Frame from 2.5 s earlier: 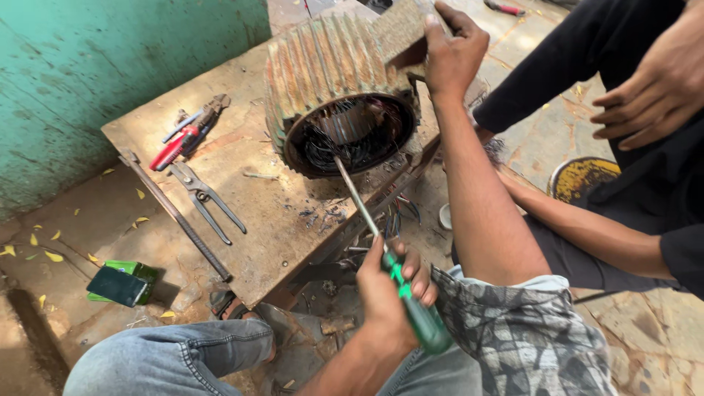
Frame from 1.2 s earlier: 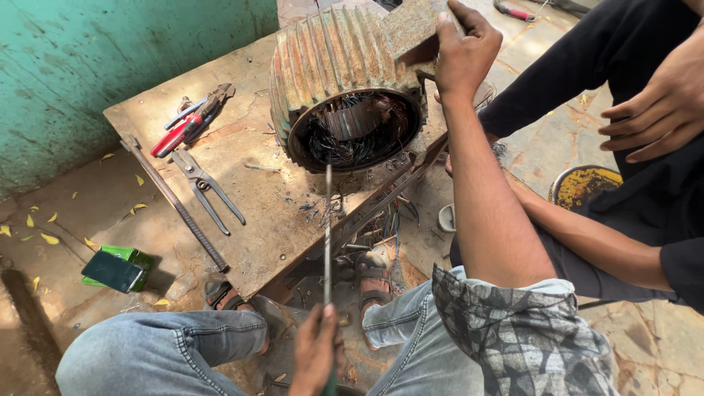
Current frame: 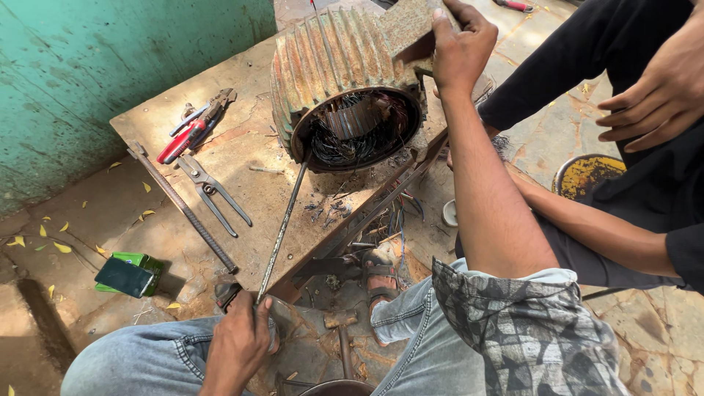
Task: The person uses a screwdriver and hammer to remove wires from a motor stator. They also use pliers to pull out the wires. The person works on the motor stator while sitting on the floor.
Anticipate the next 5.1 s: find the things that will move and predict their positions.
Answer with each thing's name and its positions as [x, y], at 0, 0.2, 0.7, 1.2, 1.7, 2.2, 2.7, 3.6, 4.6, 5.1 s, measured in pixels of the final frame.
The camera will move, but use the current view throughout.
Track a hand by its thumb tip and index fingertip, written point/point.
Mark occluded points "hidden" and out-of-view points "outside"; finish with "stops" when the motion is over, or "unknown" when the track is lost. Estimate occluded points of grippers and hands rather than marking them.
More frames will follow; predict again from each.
green-handled long screwdriver: [269, 270] [258, 265] [202, 235] [209, 218] [273, 244] [335, 261] [359, 264] [383, 262] [408, 238] [252, 330]
left hand: [264, 298]/[254, 308] [253, 291]/[243, 302] [191, 262]/[179, 259] [192, 235]/[177, 231] [278, 265]/[264, 264] [331, 264]/[348, 269] [363, 266]/[381, 272] [379, 259]/[403, 275] [390, 221]/[423, 245] [264, 354]/[294, 375]

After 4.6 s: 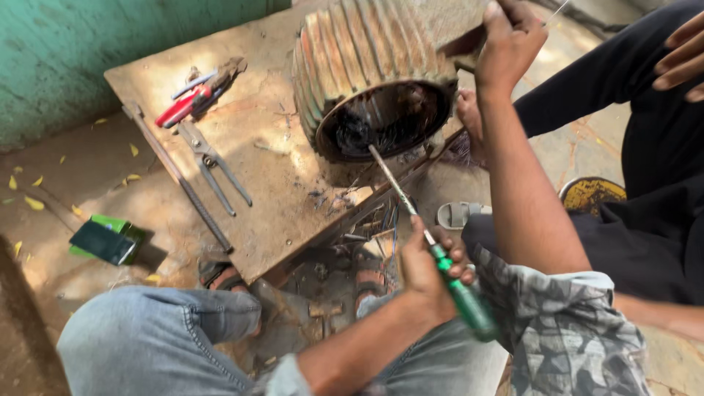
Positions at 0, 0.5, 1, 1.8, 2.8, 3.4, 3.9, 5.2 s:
green-handled long screwdriver: [427, 238] [256, 311] [232, 197] [250, 185] stops
ribbed motor stator housing: [372, 77] [372, 77] [406, 77] [398, 84] stops
long steel rebar chisel: [178, 178] [178, 178] [178, 178] [178, 178] [167, 156] [331, 259] [480, 90] [544, 131]
left hand: [410, 218]/[442, 247] [267, 337]/[294, 360] [240, 210]/[240, 222] [258, 193]/[244, 199] [172, 146]/[178, 168] [281, 286]/[274, 286] [301, 238]/[304, 267] [371, 270]/[363, 270]
right hand: [492, 16]/[490, 4] [495, 9]/[492, 0] [506, 50]/[521, 42] [453, 132]/[525, 102] [446, 171]/[480, 160] [364, 246]/[365, 199] [460, 156]/[441, 172] [504, 167]/[489, 195]

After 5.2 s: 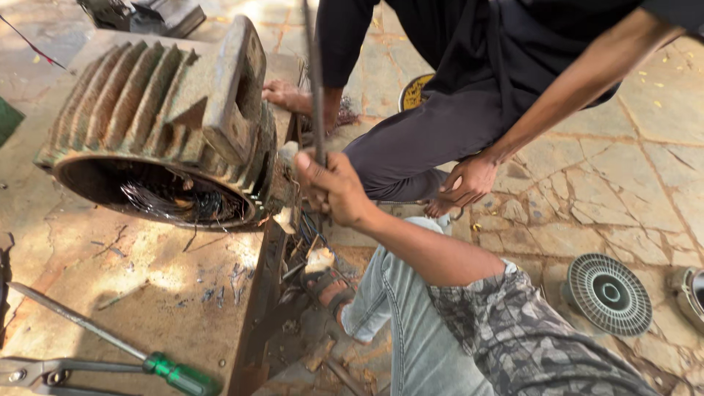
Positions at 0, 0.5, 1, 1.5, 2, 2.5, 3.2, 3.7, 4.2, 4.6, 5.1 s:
ribbed motor stator housing: [163, 134] [163, 134] [163, 134] [163, 134] [163, 134] [163, 134] [163, 134] [163, 134] [162, 148] [167, 155] [139, 181]
long steel rebar chisel: [317, 99] [322, 116] [317, 139] [341, 107] hidden hidden [295, 36] stops
small sledge hammer: [339, 372] [339, 372] [339, 372] [339, 372] [339, 372] [327, 390] [307, 347] [348, 192] [312, 129] [330, 129] [333, 106]
left hand: [297, 317]/[294, 322] [282, 304]/[276, 302] [35, 389]/[22, 394] [38, 390]/outside outside [47, 382]/[42, 384] [48, 358]/[39, 357] [119, 263]/[99, 259] [239, 116]/[208, 99] [211, 127]/[188, 99] [118, 214]/[66, 190]
right hand: [304, 161]/[319, 186] [332, 128]/[296, 142] [317, 117]/[295, 143] [346, 101]/[311, 128] [358, 130]/[351, 129] outside/[323, 390] [293, 359]/[305, 362] [350, 223]/[351, 219] [319, 156]/[319, 144] [335, 156]/[336, 150] [340, 145]/[349, 142]

